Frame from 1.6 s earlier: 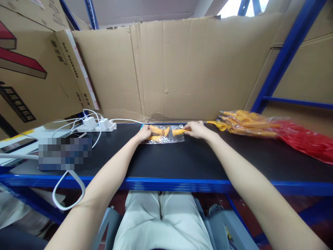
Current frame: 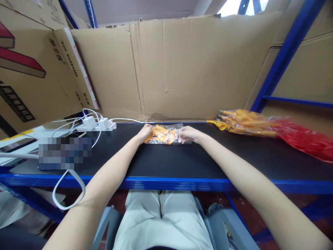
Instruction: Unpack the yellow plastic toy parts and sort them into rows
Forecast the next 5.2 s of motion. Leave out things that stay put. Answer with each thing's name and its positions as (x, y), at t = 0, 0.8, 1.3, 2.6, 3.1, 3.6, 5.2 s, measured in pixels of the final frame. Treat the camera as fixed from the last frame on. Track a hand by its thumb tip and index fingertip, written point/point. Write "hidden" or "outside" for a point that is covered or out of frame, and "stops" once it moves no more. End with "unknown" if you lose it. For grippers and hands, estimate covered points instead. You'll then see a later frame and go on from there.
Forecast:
yellow plastic toy part: (219, 125) (219, 125) (217, 123) (192, 129) (180, 129) (174, 132) hidden
right hand: (177, 137)/(177, 135) (197, 124)/(195, 121) (213, 129)/(217, 123) (194, 131)/(190, 128) (182, 134)/(181, 132) (176, 134)/(174, 133) (178, 134)/(178, 130)

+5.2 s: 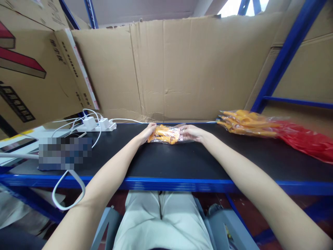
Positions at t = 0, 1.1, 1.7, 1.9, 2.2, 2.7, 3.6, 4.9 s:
clear plastic bag with colorful header: (168, 134) (163, 137) (167, 142) (167, 143) (168, 145) (168, 145) (168, 147) (161, 148)
bunch of yellow plastic toy parts: (165, 134) (163, 137) (168, 142) (168, 143) (168, 146) (168, 146) (168, 147) (162, 147)
left hand: (156, 125)/(157, 125) (152, 127)/(153, 129) (157, 131)/(155, 129) (158, 135)/(157, 130) (157, 132)/(156, 132) (156, 131)/(154, 131) stops
right hand: (178, 134)/(178, 130) (183, 128)/(184, 128) (182, 131)/(183, 130) (181, 132)/(181, 131) (179, 132)/(179, 131) (178, 133)/(179, 132) (180, 133)/(178, 131) (178, 138)/(176, 134)

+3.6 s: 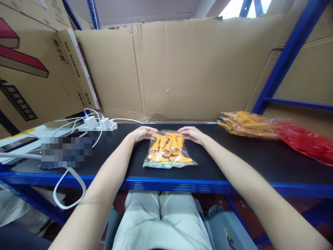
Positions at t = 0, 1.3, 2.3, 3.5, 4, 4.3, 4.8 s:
clear plastic bag with colorful header: (169, 148) (161, 149) (165, 149) (257, 108) (255, 110) (254, 111) (251, 114)
bunch of yellow plastic toy parts: (168, 147) (163, 147) (166, 147) (249, 105) (248, 108) (247, 110) (246, 112)
left hand: (154, 134)/(157, 131) (155, 132)/(154, 131) (159, 126)/(161, 124) (150, 126)/(151, 124) (151, 127)/(152, 125) stops
right hand: (180, 134)/(179, 132) (178, 138)/(177, 135) (175, 138)/(172, 137) (254, 112)/(259, 113) unknown

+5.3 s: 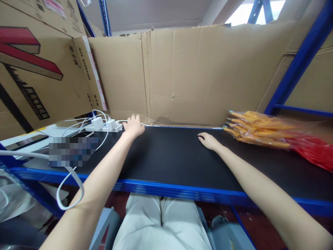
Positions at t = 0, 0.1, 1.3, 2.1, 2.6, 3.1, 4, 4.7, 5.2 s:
clear plastic bag with colorful header: (260, 120) (260, 120) (260, 120) (260, 120) (262, 120) (226, 125) (174, 133) (173, 130) (178, 121)
bunch of yellow plastic toy parts: (254, 119) (254, 119) (254, 119) (254, 119) (257, 118) (222, 124) (173, 133) (173, 131) (177, 123)
left hand: (144, 124)/(139, 116) (134, 119)/(125, 110) (152, 136)/(150, 131) (152, 139)/(151, 135) (152, 139)/(151, 135) (153, 139)/(151, 135) (159, 141)/(162, 134) (163, 138)/(163, 139) (169, 117)/(169, 119)
right hand: (199, 137)/(197, 136) (199, 137)/(197, 136) (200, 138)/(197, 136) (247, 117)/(232, 118) (255, 117)/(238, 120) unknown

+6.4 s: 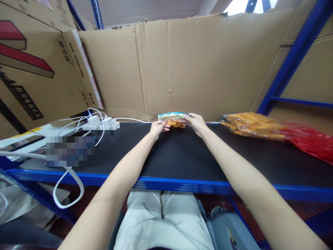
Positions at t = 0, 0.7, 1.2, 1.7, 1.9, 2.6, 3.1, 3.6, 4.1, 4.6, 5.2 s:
clear plastic bag with colorful header: (174, 120) (176, 119) (178, 116) (180, 105) (181, 103) (171, 121) (172, 124) (172, 128) (172, 128) (175, 124) (186, 106)
left hand: (166, 121)/(168, 124) (169, 121)/(167, 119) (168, 117)/(170, 117) (162, 110)/(167, 107) (156, 107)/(163, 109) (157, 113)/(157, 116) (158, 113)/(160, 115) (157, 113)/(156, 118) (154, 113)/(155, 117) (158, 113)/(156, 111) (176, 127)/(187, 119)
right hand: (183, 116)/(184, 117) (184, 113)/(186, 115) (184, 111)/(187, 114) (200, 100)/(195, 100) (209, 96)/(197, 93) (185, 114)/(184, 117) (184, 116)/(184, 118) (182, 115)/(187, 120) (185, 110)/(185, 119) (188, 111)/(191, 116) (200, 107)/(201, 106)

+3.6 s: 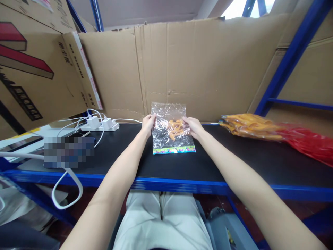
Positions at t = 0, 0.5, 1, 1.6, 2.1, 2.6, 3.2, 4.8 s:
clear plastic bag with colorful header: (171, 128) (171, 128) (174, 125) (185, 107) (132, 113) (127, 122) (127, 125) (126, 126)
left hand: (156, 114)/(155, 118) (153, 113)/(154, 118) (157, 114)/(155, 112) (175, 128)/(186, 119) (130, 129)/(138, 121) (136, 131)/(130, 130) (138, 130)/(141, 124) (156, 130)/(156, 127)
right hand: (181, 116)/(186, 120) (184, 111)/(183, 120) (187, 112)/(190, 117) (199, 108)/(199, 107) (187, 118)/(187, 115) (179, 135)/(178, 131) (176, 134)/(175, 131) (251, 114)/(239, 116)

